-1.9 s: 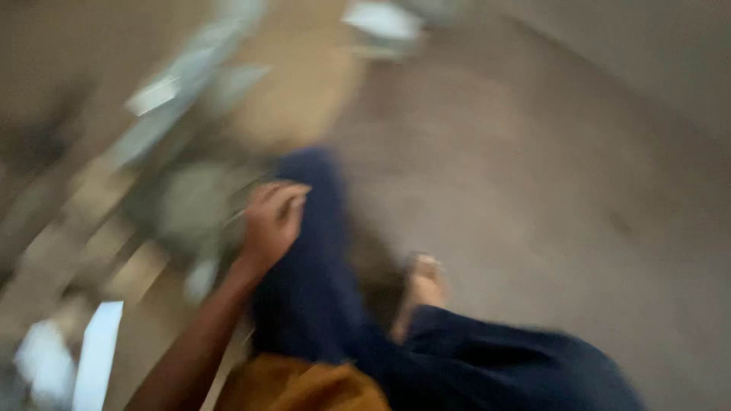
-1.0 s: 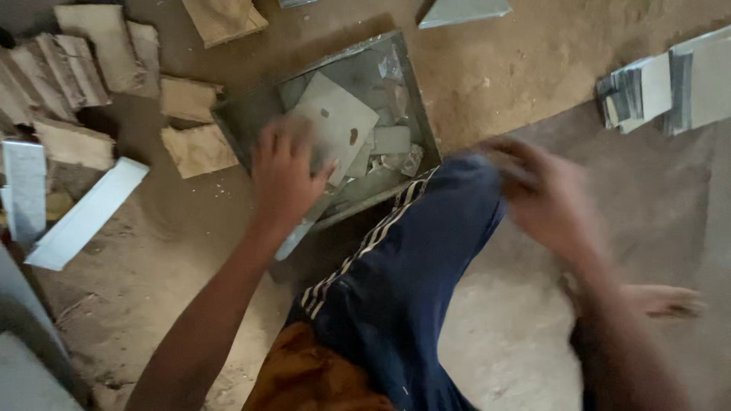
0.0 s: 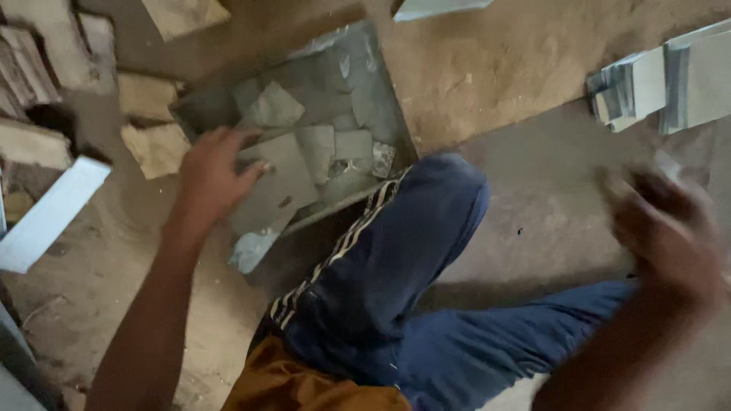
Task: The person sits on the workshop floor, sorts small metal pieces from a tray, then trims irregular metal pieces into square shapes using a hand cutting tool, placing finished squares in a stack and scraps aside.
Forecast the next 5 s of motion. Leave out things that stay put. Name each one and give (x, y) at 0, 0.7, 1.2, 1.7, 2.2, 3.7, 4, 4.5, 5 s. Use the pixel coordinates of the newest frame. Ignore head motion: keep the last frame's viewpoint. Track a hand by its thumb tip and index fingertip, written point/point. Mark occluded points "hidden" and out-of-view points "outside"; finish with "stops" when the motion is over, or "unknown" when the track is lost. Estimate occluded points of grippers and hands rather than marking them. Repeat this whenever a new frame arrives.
square metal sheet with rust spots: (272, 183) (317, 170) (313, 168) (334, 207) (325, 205) (353, 240) (352, 241) (349, 237) (344, 233)
thin metal scriber: (468, 170) (557, 251) (557, 251) (557, 251) (557, 251) (557, 251) (557, 251) (557, 251) hidden
long gray metal strip: (260, 242) (260, 242) (260, 242) (271, 221) hidden (318, 216) (318, 216) (330, 204) (327, 203)
oblong gray metal template: hidden hidden hidden hidden hidden (271, 180) (271, 180) (520, 119) (560, 186)
left hand: (265, 167)/(246, 129) (316, 189)/(322, 121) (312, 148)/(281, 93) (309, 249)/(320, 228) (305, 265)/(323, 241) (302, 287)/(318, 244) (300, 283)/(316, 242) (293, 275)/(314, 236) (289, 273)/(313, 232)
right hand: (607, 185)/(604, 188) (469, 134)/(461, 110) (353, 66)/(341, 50) (560, 185)/(576, 163) (329, 138)/(296, 66) (350, 153)/(344, 130) (331, 155)/(310, 129) (572, 174)/(568, 142) (434, 155)/(420, 138)

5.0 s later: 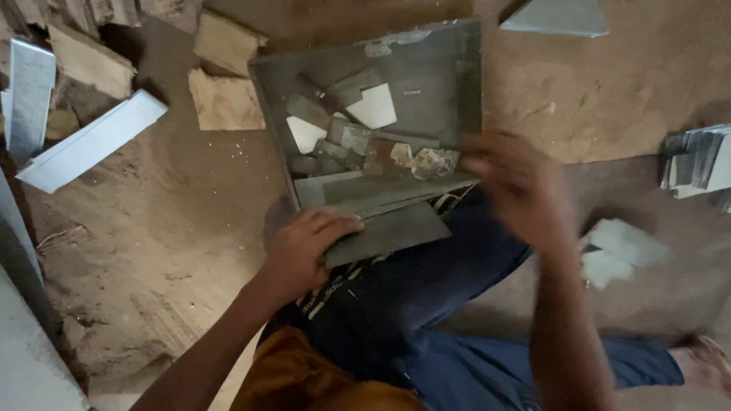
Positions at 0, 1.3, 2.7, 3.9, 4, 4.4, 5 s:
square metal sheet with rust spots: (388, 234) (387, 235) (388, 238) (386, 231) (386, 229) (377, 186) (380, 108)
gray diamond-shaped metal piece: hidden hidden hidden (511, 166) (529, 170) (699, 313) outside
left hand: (320, 261)/(358, 225) (316, 254)/(345, 220) (334, 252)/(352, 228) (331, 253)/(356, 217) (329, 247)/(355, 213) (353, 173)/(311, 105) (373, 133)/(373, 91)
right hand: (503, 176)/(493, 155) (428, 166)/(417, 150) (446, 188)/(428, 168) (531, 161)/(537, 160) (550, 169)/(557, 172) (714, 325)/(711, 331) outside

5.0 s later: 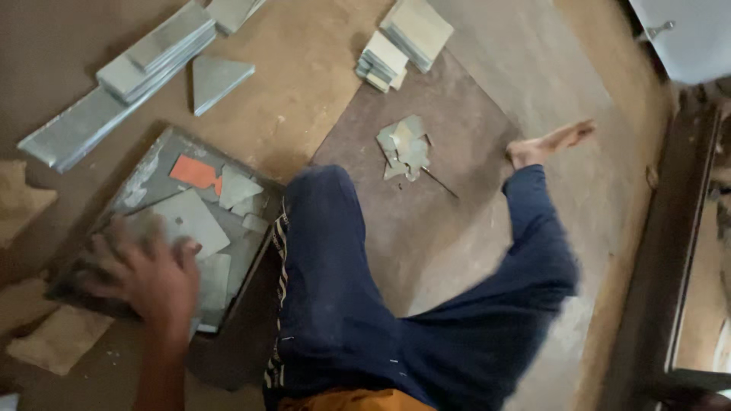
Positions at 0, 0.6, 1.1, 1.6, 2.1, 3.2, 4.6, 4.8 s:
square metal sheet with rust spots: (177, 231) (131, 225) stops
thin metal scriber: (440, 183) (440, 183) (417, 199) (445, 258) (428, 301) hidden (414, 295) (414, 295)
pale polygonal template with tab: hidden hidden hidden (403, 151) (419, 163) (400, 204) stops
gray diamond-shaped metal piece: (535, 172) (641, 200) (446, 158) stops
oblong gray metal template: (403, 139) (403, 139) (403, 139) (410, 136) (430, 120) (471, 111) (438, 119) (438, 119)
left hand: (202, 246)/(172, 226) (229, 270)/(227, 235) (359, 178)/(349, 148) (404, 172)/(389, 135) (419, 162)/(413, 150) (462, 102)/(448, 80) (225, 276)/(186, 236) (214, 267)/(187, 234)
right hand: (613, 258)/(612, 262) (635, 187)/(638, 182) (421, 231)/(426, 221) (441, 275)/(449, 269) (425, 310)/(430, 310) (430, 285)/(432, 281) (490, 207)/(475, 189) (389, 192)/(375, 177)

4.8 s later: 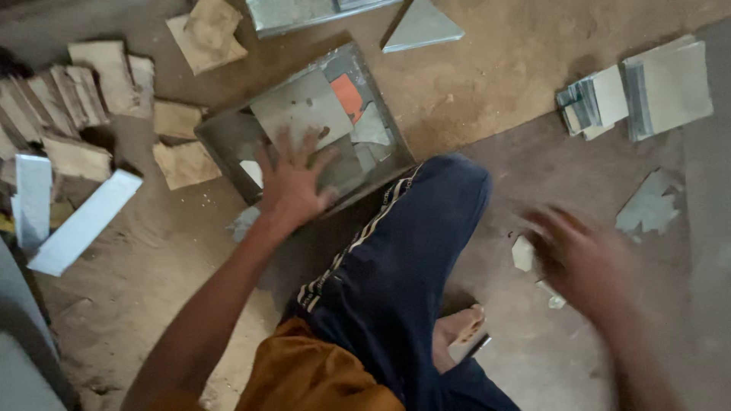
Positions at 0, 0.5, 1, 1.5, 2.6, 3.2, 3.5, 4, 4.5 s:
long gray metal strip: (251, 219) (261, 213) (271, 207) (281, 201) (299, 131) (289, 218) stops
orange shaped template: (347, 97) (347, 97) (358, 79) (350, 86) stops
left hand: (334, 191)/(334, 149) (334, 211)/(329, 148) (314, 190)/(323, 136) (267, 81)/(282, 50) (266, 79)/(281, 51) (269, 82)/(284, 45) (277, 80)/(290, 38) (265, 81)/(293, 38) (303, 117)/(312, 69)
right hand: (536, 243)/(532, 219) (365, 170)/(379, 139) (361, 144)/(361, 110) (324, 174)/(290, 139) (336, 124)/(337, 115) (309, 156)/(281, 116) (262, 158)/(239, 140) (192, 114)/(178, 62) (336, 202)/(323, 182)

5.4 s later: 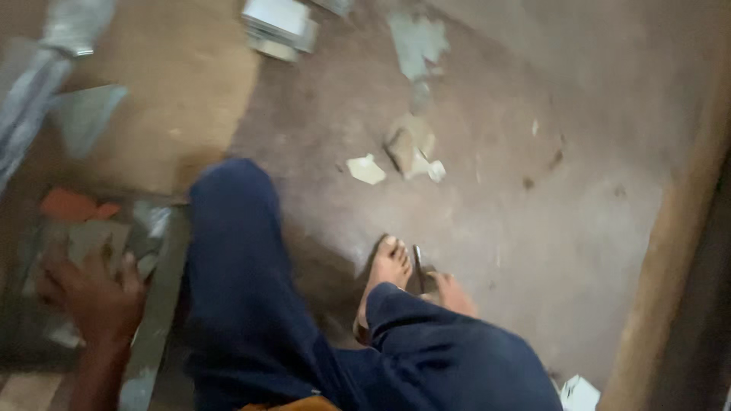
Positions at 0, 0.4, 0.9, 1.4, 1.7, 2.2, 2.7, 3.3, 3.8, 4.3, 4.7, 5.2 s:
thin metal scriber: (419, 268) (409, 226) (411, 84) (429, 237) (439, 248) (460, 271) stops
pale polygonal template with tab: (365, 170) (371, 173) (348, 179) (348, 179) (348, 179) (345, 178) (345, 183) (346, 186) (414, 215) (420, 229) (394, 231) (399, 231)
stack of small metal squares: hidden hidden hidden (265, 56) (265, 56) (254, 54) (259, 56) (261, 62) (343, 166) stops
small white rectangular metal blank: hidden hidden hidden hidden hidden hidden hidden hidden hidden (303, 152) (393, 226) (395, 233)
olive rounded metal template: (411, 143) (411, 143) (389, 150) (385, 159) (385, 142) (404, 116) stops
left hand: (137, 255)/(110, 240) (373, 185)/(367, 151) (322, 121)/(325, 91) (277, 62)/(296, 14) (283, 62)/(299, 10) (282, 69)/(294, 11) (280, 76)/(294, 1) (278, 80)/(265, 58) (333, 187)/(356, 150) (299, 151)/(269, 145) (378, 218)/(381, 214) (381, 226)/(382, 216)
right hand: (426, 294)/(430, 280) (414, 252)/(415, 242) (419, 120)/(415, 112) (435, 260)/(439, 250) (377, 155)/(383, 131) (345, 197)/(350, 171) (337, 210)/(349, 180) (343, 205)/(350, 178) (414, 227)/(419, 218) (431, 240)/(432, 235) (405, 245)/(406, 238) (410, 249)/(413, 243)

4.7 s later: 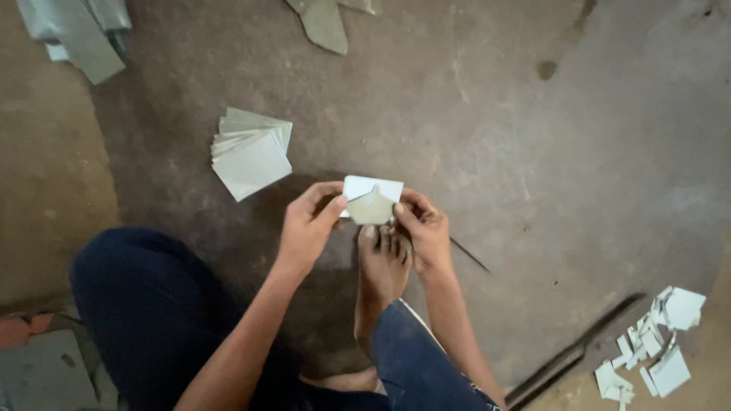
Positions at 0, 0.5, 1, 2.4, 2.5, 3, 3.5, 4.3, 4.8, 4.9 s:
thin metal scriber: (468, 253) (468, 253) (468, 253) (468, 253) (468, 253) (468, 253) (468, 253) (468, 253) (437, 273) (463, 248)
pale polygonal template with tab: (371, 207) (376, 206) (379, 195) (376, 201) (376, 200) (384, 201) (379, 203) (374, 230) stops
small white rectangular metal blank: (372, 194) (376, 204) (377, 191) (377, 199) (377, 198) (384, 199) (379, 201) (373, 229) stops
left hand: (344, 198)/(347, 189) (352, 206)/(347, 195) (355, 200)/(354, 200) (357, 196)/(346, 177) (358, 194)/(347, 174) (360, 194)/(355, 183) (365, 227)/(362, 196) (360, 246)/(356, 225) (400, 279)/(398, 254) (391, 291)/(399, 259)
right hand: (399, 209)/(399, 197) (406, 213)/(406, 206) (409, 200)/(416, 187) (417, 227)/(402, 204) (419, 227)/(402, 202) (420, 221)/(410, 204) (401, 208)/(402, 189) (401, 245)/(392, 221) (439, 303)/(447, 308) (447, 287)/(452, 287)

